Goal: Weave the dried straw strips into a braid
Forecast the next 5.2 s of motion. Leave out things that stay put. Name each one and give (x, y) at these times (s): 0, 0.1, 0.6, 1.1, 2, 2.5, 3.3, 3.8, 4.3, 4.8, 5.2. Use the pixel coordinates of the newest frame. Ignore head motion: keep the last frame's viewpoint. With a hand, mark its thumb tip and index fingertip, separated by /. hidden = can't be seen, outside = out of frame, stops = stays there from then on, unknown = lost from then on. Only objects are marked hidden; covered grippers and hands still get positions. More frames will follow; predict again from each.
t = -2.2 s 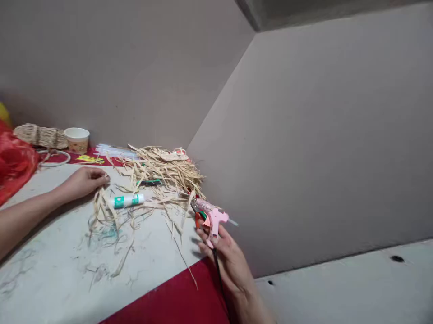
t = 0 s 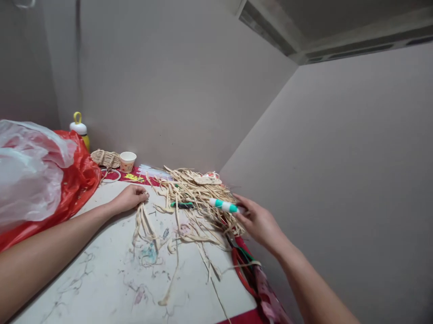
white and green glue stick: (223, 206) (238, 217) (242, 229) (246, 245) hidden hidden hidden hidden hidden hidden hidden
partly braided bunch of straw strips: (142, 213) (141, 213) (138, 211) (129, 196) (140, 203) (140, 186) (142, 174) (141, 180) (151, 198) (149, 179) (153, 181)
left hand: (151, 197)/(146, 202) (151, 197)/(146, 202) (148, 194)/(144, 198) (138, 182)/(134, 186) (149, 192)/(148, 189) (152, 172)/(151, 165) (142, 167)/(145, 148) (145, 173)/(149, 160) (155, 194)/(159, 187) (152, 172)/(154, 164) (155, 180)/(157, 169)
right hand: (235, 213)/(230, 197) (250, 223)/(246, 208) (222, 226)/(221, 224) (167, 211)/(160, 205) (184, 205)/(178, 204) (142, 183)/(146, 185) (140, 173)/(146, 175) (155, 166)/(155, 177) (164, 161)/(165, 164) (155, 177)/(153, 188) (152, 178)/(157, 185)

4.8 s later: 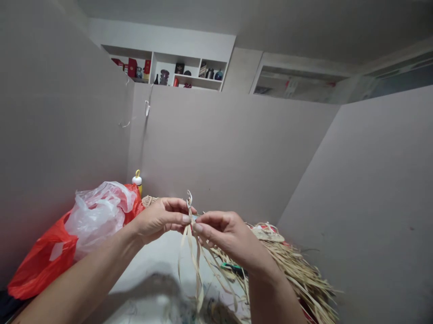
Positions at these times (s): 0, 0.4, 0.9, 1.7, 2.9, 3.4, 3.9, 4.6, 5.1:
partly braided bunch of straw strips: (190, 226) (193, 229) (192, 225) (193, 223) (189, 223) (186, 210) (186, 210) (189, 214) (186, 215)
left hand: (192, 220)/(194, 213) (195, 228)/(197, 218) (187, 225)/(192, 217) (193, 220)/(187, 228) (187, 220)/(184, 229) (189, 207)/(181, 217) (191, 203)/(183, 216) (192, 210)/(187, 222) (187, 212)/(185, 225)
right hand: (195, 225)/(194, 235) (192, 226)/(197, 232) (191, 226)/(196, 231) (192, 224)/(199, 230) (192, 219)/(199, 230) (186, 220)/(184, 230) (180, 231)/(184, 244) (186, 221)/(188, 229) (187, 216)/(184, 232)

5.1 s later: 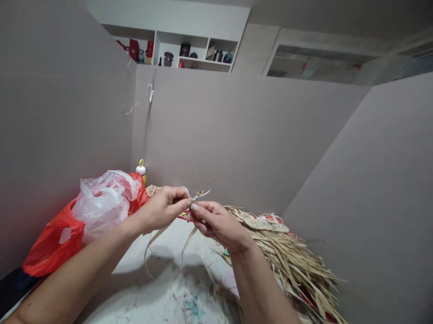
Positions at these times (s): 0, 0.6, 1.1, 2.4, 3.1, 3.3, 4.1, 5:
left hand: (192, 201)/(190, 214) (188, 208)/(188, 217) (187, 214)/(191, 220) (197, 196)/(189, 211) (198, 217)/(199, 203) (198, 214)/(199, 205) (197, 205)/(195, 205) (192, 204)/(193, 208)
right hand: (192, 204)/(189, 220) (188, 204)/(191, 221) (188, 207)/(195, 222) (188, 216)/(185, 229) (192, 203)/(194, 222) (190, 202)/(193, 220) (197, 201)/(199, 216) (194, 200)/(196, 216)

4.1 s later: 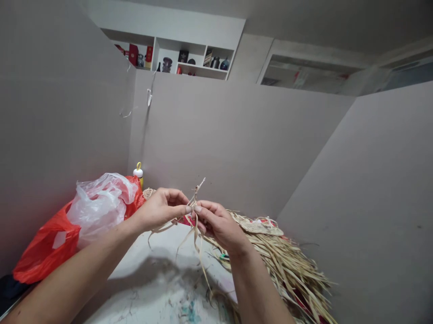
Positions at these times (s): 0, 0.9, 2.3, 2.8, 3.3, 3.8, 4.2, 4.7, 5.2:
partly braided bunch of straw strips: (193, 208) (189, 208) (192, 211) (188, 212) (186, 214) (188, 214) (191, 208) (193, 211) (189, 212)
left hand: (193, 209)/(192, 209) (189, 208)/(190, 212) (180, 203)/(182, 207) (194, 203)/(191, 210) (193, 200)/(185, 208) (191, 194)/(187, 208) (186, 195)/(179, 200) (189, 214)/(191, 208) unknown
right hand: (194, 205)/(196, 220) (191, 204)/(193, 220) (191, 209)/(195, 223) (189, 211)/(190, 224) (186, 218)/(184, 231) (189, 218)/(184, 228) (191, 208)/(193, 222) (192, 211)/(190, 222) (190, 214)/(191, 225)

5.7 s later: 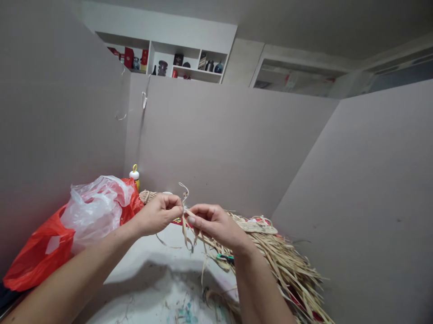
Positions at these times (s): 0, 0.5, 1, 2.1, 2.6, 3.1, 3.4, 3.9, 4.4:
partly braided bunch of straw strips: (185, 212) (181, 208) (186, 205) (183, 208) (185, 209) (182, 207) (181, 208) (185, 204) (199, 200)
left hand: (185, 210)/(177, 219) (182, 202)/(178, 213) (189, 203)/(182, 215) (184, 203)/(179, 215) (185, 206)/(178, 218) (181, 207)/(180, 217) (184, 212)/(193, 213) (182, 214)/(187, 217) (190, 221)/(195, 211)
right hand: (188, 217)/(188, 225) (179, 215)/(183, 234) (178, 221)/(177, 228) (180, 213)/(181, 220) (186, 209)/(190, 224) (183, 206)/(191, 223) (184, 204)/(183, 216) (185, 202)/(190, 218) (197, 199)/(198, 207)

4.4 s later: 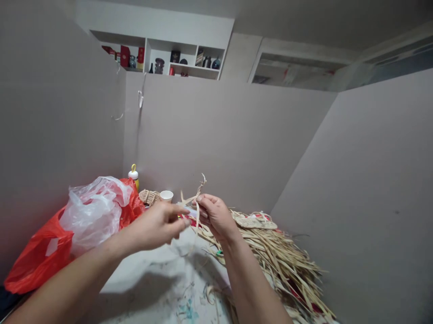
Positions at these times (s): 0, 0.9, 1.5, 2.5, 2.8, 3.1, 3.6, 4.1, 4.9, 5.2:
partly braided bunch of straw strips: (198, 198) (186, 214) (185, 208) (182, 200) (196, 214) (197, 216) (199, 223) (198, 233) (196, 234) (196, 239)
left hand: (188, 219)/(193, 209) (180, 214)/(179, 222) (187, 206)/(179, 215) (185, 197)/(178, 208) (199, 217)/(193, 226) (199, 216)/(195, 226) (200, 225)/(192, 233) (201, 234)/(195, 241) (199, 235)/(195, 243) (199, 238)/(194, 246)
right hand: (195, 197)/(196, 205) (182, 215)/(189, 223) (187, 213)/(192, 225) (200, 207)/(197, 220) (195, 201)/(198, 214) (196, 197)/(199, 210) (202, 212)/(200, 211) (211, 197)/(212, 204) (197, 221)/(202, 229) (206, 211)/(209, 222)

